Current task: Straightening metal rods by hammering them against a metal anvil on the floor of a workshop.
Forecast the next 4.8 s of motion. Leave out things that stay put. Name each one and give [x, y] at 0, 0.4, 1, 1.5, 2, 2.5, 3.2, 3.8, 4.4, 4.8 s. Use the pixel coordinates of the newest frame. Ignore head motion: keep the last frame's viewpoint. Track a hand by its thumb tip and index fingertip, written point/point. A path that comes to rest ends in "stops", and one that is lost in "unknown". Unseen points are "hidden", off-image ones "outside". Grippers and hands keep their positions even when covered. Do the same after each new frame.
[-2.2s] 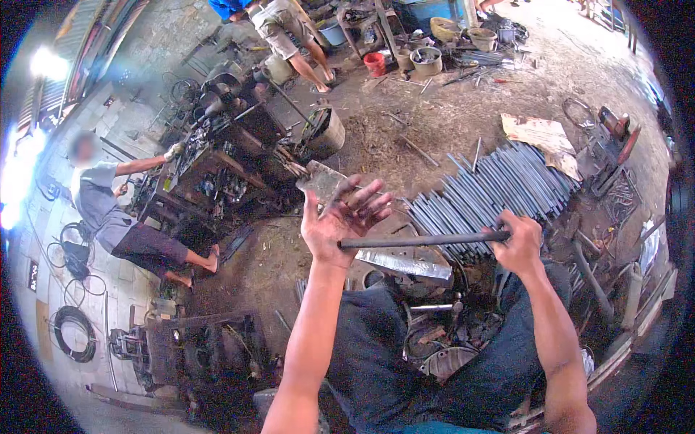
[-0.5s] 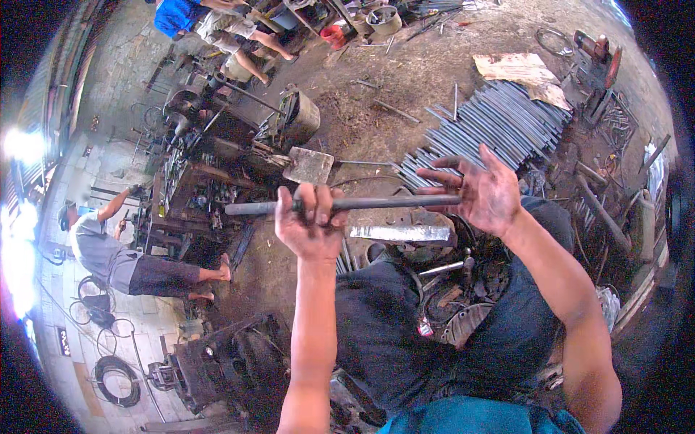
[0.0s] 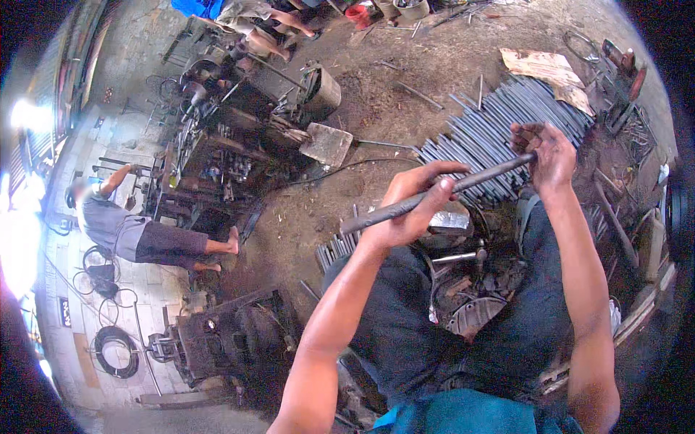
grey metal rod: [440, 192] [398, 182] [460, 221] [456, 224] [453, 231] [435, 245] [434, 241] [440, 238] [449, 236] [457, 233]
ball-peen hammer with steel handle: [463, 257] [463, 257] [463, 257] [462, 257] [461, 258] [460, 258] [453, 258] [479, 269] [492, 217] [494, 160]
left hand: [449, 182]/[458, 185] [376, 150]/[388, 159] [445, 200]/[431, 194] [455, 224]/[467, 236] [457, 229]/[459, 230] [437, 242]/[444, 257] [434, 243]/[446, 258] [441, 234]/[449, 245] [452, 236]/[451, 252] [457, 232]/[454, 241]
right hand: [549, 122]/[527, 127] [464, 204]/[456, 216] [457, 250]/[459, 256] [454, 267]/[451, 258] [498, 243]/[504, 240] [457, 260]/[455, 266] [458, 249]/[450, 260] [481, 269]/[480, 278] [484, 230]/[485, 233] [470, 170]/[479, 163]

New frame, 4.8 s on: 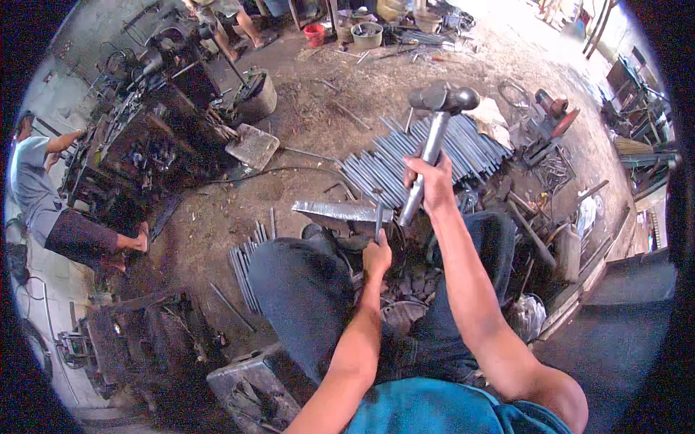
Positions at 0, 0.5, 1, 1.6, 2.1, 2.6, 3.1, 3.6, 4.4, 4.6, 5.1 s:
grey metal rod: [378, 233] [370, 237] [370, 229] [375, 237] [368, 244] [371, 245] [370, 248] [372, 242] [375, 243] [377, 244] [380, 239]
ball-peen hammer with steel handle: [430, 146] [421, 216] [399, 217] [398, 228] [400, 224] [395, 134] [387, 199] [396, 218] [400, 221] [404, 189] [404, 210]
left hand: [379, 230]/[374, 242] [376, 236]/[372, 248] [370, 225]/[371, 244] [375, 232]/[373, 249] [372, 241]/[370, 256] [374, 240]/[374, 257] [373, 243]/[372, 261] [374, 237]/[375, 253] stops
right hand: [407, 157]/[414, 153] [403, 212]/[415, 211] [385, 219]/[393, 218] [382, 231]/[389, 229] [382, 224]/[392, 227] [369, 139]/[388, 146] [371, 208]/[380, 204] [391, 226]/[400, 225] [396, 232]/[402, 228] [395, 203]/[403, 197] [396, 216]/[392, 212]

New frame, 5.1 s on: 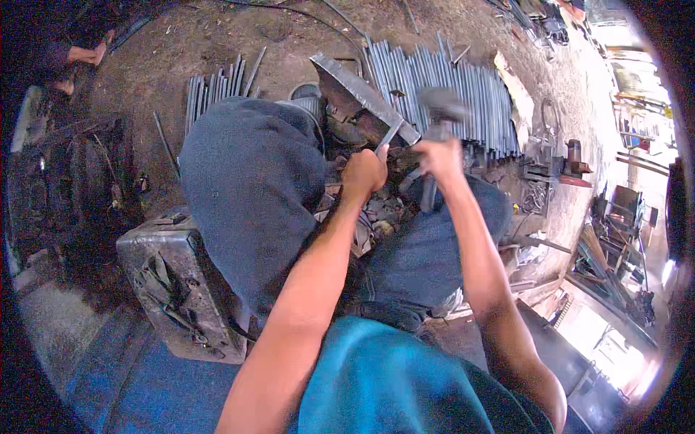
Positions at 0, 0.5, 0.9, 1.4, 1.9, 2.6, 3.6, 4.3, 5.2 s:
ball-peen hammer with steel handle: [435, 144] [613, 115] [427, 151] [532, 121] [567, 103] [549, 82] [454, 126] [463, 126] [424, 140]
right hand: [421, 142]/[419, 136] [602, 84]/[598, 86] [410, 152]/[415, 152] [504, 91]/[502, 106] [535, 69]/[533, 73] [520, 45]/[515, 54] [427, 126]/[428, 126] [447, 129]/[439, 129] [408, 143]/[413, 144]

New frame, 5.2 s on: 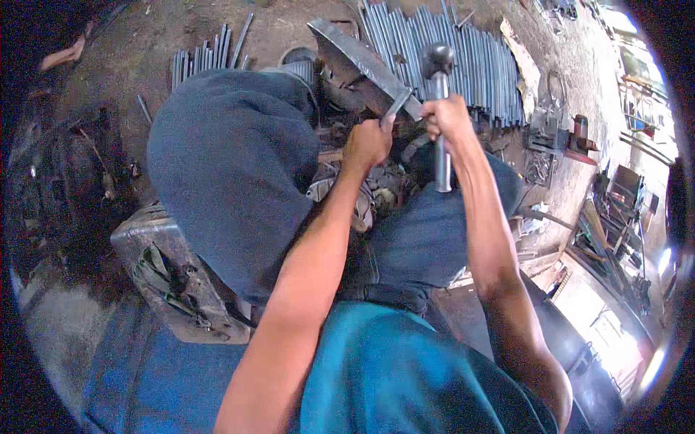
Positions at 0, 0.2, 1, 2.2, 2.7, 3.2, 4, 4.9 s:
grey metal rod: [387, 119] [381, 115] [378, 114] [374, 116] [374, 110] [376, 109] [376, 113] [384, 100]
ball-peen hammer with steel handle: [441, 109] [530, 76] [600, 85] [453, 77] [542, 110] [476, 132] [476, 82] [415, 169]
left hand: [390, 113]/[377, 131] [384, 111]/[371, 130] [384, 108]/[378, 139] [383, 109]/[376, 143] [375, 104]/[368, 139] [378, 106]/[370, 142] [380, 107]/[366, 137] [387, 98]/[373, 127]
right hand: [423, 110]/[428, 112] [509, 69]/[512, 76] [588, 56]/[580, 59] [438, 82]/[446, 81] [517, 101]/[530, 103] [461, 128]/[472, 126] [454, 71]/[459, 77] [408, 165]/[407, 167]

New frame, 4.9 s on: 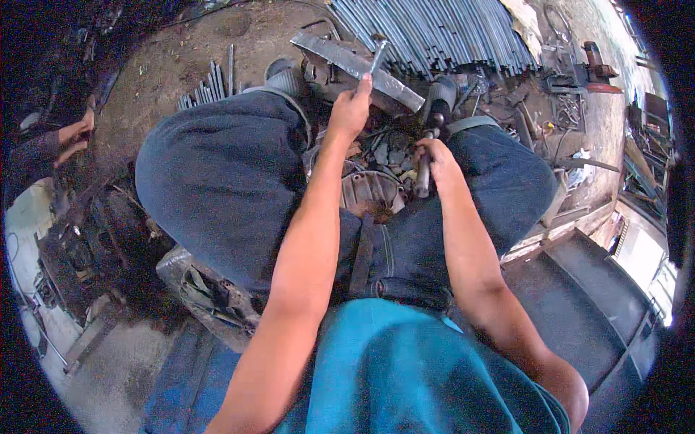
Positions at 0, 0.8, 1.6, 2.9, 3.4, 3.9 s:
grey metal rod: [365, 82] [362, 81] [353, 120] [352, 142] [342, 147] [348, 146]
ball-peen hammer with steel handle: [430, 143] [389, 163] hidden hidden [394, 167] [394, 167]
left hand: [365, 80]/[365, 112] [358, 78]/[359, 112] [326, 73]/[347, 96] [339, 123]/[340, 131] [338, 133]/[341, 143] [351, 126]/[353, 139]
right hand: [421, 141]/[421, 143] [393, 163]/[392, 172] [360, 134]/[354, 127] [362, 167]/[360, 167] [348, 180]/[345, 181] [348, 178]/[344, 180]

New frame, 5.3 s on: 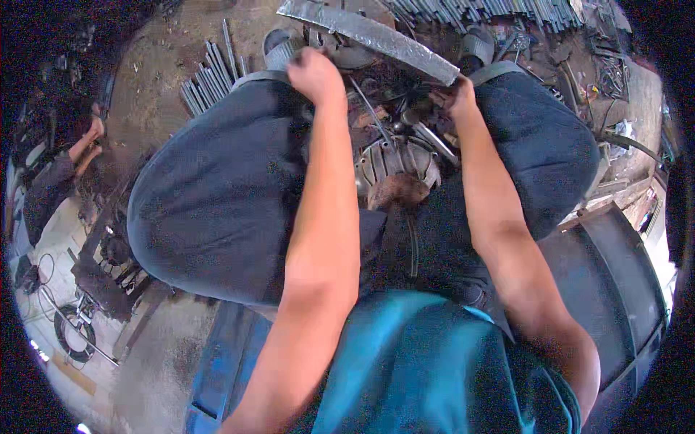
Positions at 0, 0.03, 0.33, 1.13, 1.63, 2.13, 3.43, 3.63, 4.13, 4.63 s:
grey metal rod: [372, 113] [372, 113] [372, 113] [372, 113] [372, 113] [372, 113] [372, 113] [372, 113] [372, 113] [352, 115]
long narrow steel anvil: [371, 36] [371, 36] [355, 34] [371, 16] [339, 10] [343, 20] [312, 11] [324, 12] [316, 9] [316, 9]
left hand: [308, 56]/[309, 60] [292, 47]/[294, 49] outside outside outside [239, 3]/outside outside/[230, 2] outside/[233, 2] [290, 27]/[275, 36] [375, 129]/[370, 136]
right hand: [445, 73]/[430, 74] [448, 70]/[434, 69] [433, 65]/[424, 63] [441, 67]/[428, 70] [426, 54]/[418, 54] [428, 46]/[419, 45] [425, 24]/[428, 27] [427, 34]/[425, 32] [449, 63]/[446, 67] [427, 111]/[427, 109]

